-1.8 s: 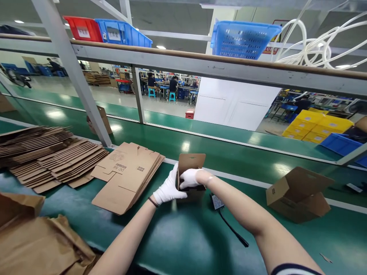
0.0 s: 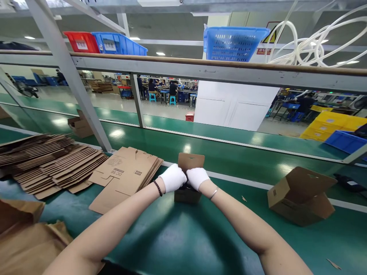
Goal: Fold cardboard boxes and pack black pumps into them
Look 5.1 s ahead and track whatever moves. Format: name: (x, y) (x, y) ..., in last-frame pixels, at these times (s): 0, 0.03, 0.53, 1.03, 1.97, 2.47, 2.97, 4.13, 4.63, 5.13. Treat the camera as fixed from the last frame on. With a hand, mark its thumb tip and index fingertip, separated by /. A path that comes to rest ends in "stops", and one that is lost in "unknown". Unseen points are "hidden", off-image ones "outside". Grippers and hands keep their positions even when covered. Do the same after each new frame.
brown cardboard box: (189, 180) (189, 180) (189, 180) (190, 179) (213, 138) stops
black pump with cable: (187, 186) (187, 185) (196, 184) (184, 183) hidden hidden hidden hidden hidden hidden
brown cardboard box: (124, 177) (124, 177) (124, 177) (124, 177) (170, 168) (215, 179) (203, 185) (201, 177) (184, 163) (179, 179)
left hand: (181, 181)/(180, 184) (182, 180)/(180, 183) (187, 181)/(186, 182) (171, 161)/(170, 156) (171, 139)/(158, 128) unknown
right hand: (187, 180)/(189, 178) (188, 178)/(189, 177) (194, 180)/(193, 182) (187, 184)/(185, 182) (184, 160)/(200, 144) (215, 169)/(208, 162) (213, 169)/(198, 160) (217, 171)/(211, 162) (207, 170)/(205, 163) (228, 189)/(231, 186)

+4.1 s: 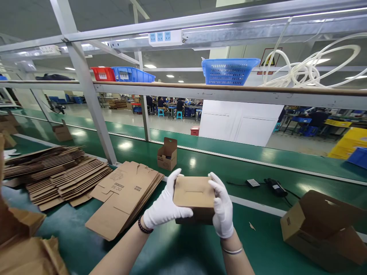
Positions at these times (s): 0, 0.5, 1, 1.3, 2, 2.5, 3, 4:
brown cardboard box: (195, 199) (181, 182) (177, 199) (172, 192) (172, 192) (172, 192) (172, 192) (185, 206)
black pump with cable: (275, 187) (275, 187) (275, 187) (247, 176) (189, 182) hidden (145, 214) hidden
left hand: (190, 206)/(179, 170) (159, 173)/(150, 164) (170, 182)/(172, 177) (170, 189)/(165, 172) (204, 195)/(195, 170) (201, 273)/(210, 249) (185, 221)/(180, 180) (182, 225)/(171, 186)
right hand: (215, 193)/(210, 182) (207, 190)/(206, 182) (232, 214)/(236, 210) (244, 179)/(253, 179) (213, 204)/(211, 195) (191, 237)/(197, 224) (193, 217)/(192, 188) unknown

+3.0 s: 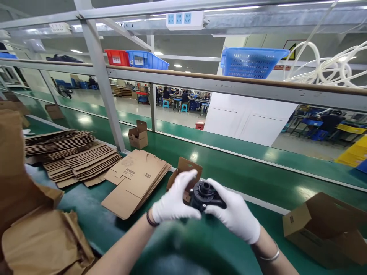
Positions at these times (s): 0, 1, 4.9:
brown cardboard box: (185, 177) (193, 195) (252, 157)
brown cardboard box: (135, 180) (135, 180) (222, 189)
left hand: (198, 208)/(192, 170) (188, 212)/(179, 175) unknown

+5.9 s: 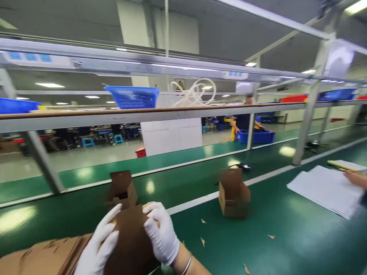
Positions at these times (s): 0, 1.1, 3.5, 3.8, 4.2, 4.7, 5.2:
brown cardboard box: (131, 241) (107, 231) (99, 255) stops
black pump with cable: (244, 167) hidden (202, 182) (191, 181) (151, 227) (123, 260) outside
right hand: (147, 221)/(144, 223) (147, 219)/(147, 206) (187, 186)/(190, 184) (189, 175)/(195, 168) (159, 238)/(152, 217) (168, 247)/(165, 247) outside/(136, 268)

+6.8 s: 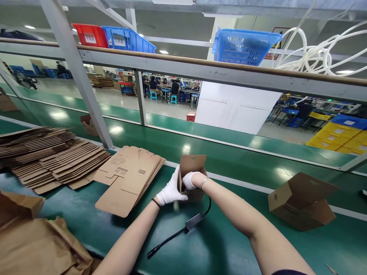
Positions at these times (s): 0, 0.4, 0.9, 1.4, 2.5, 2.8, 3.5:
brown cardboard box: (192, 179) (193, 177) (198, 177) (210, 178) (204, 183) (204, 183) (207, 151)
black pump with cable: (189, 181) (191, 187) (198, 188) (207, 194) (202, 188) (198, 186) (206, 152)
brown cardboard box: (128, 177) (128, 177) (128, 177) (128, 177) (128, 177) (128, 177) (128, 168)
left hand: (188, 196)/(183, 165) (199, 229)/(195, 222) (191, 200)/(195, 181) (202, 196)/(200, 185) (199, 184)/(196, 183) (192, 175)/(193, 169) (144, 142)/(126, 133)
right hand: (179, 188)/(182, 187) (207, 213)/(209, 221) (227, 198)/(229, 199) (221, 193)/(212, 190) (207, 187)/(203, 187) (204, 189)/(200, 187) (211, 160)/(208, 155)

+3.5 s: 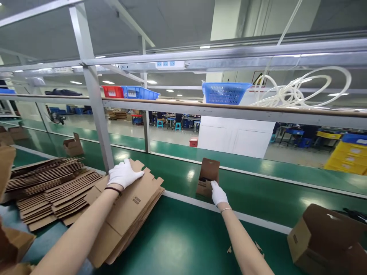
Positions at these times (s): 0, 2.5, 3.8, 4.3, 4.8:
brown cardboard box: (208, 180) (160, 161) stops
brown cardboard box: (125, 200) (202, 213) (187, 209) (176, 202) (176, 202)
black pump with cable: (356, 216) (356, 216) (356, 216) (257, 190) (250, 185)
left hand: (144, 171)/(129, 163) (196, 212)/(194, 201) (174, 199)/(175, 193) unknown
right hand: (212, 190)/(210, 183) (213, 209)/(211, 217) (226, 215)/(232, 222) (256, 195)/(261, 194) (243, 188)/(243, 190)

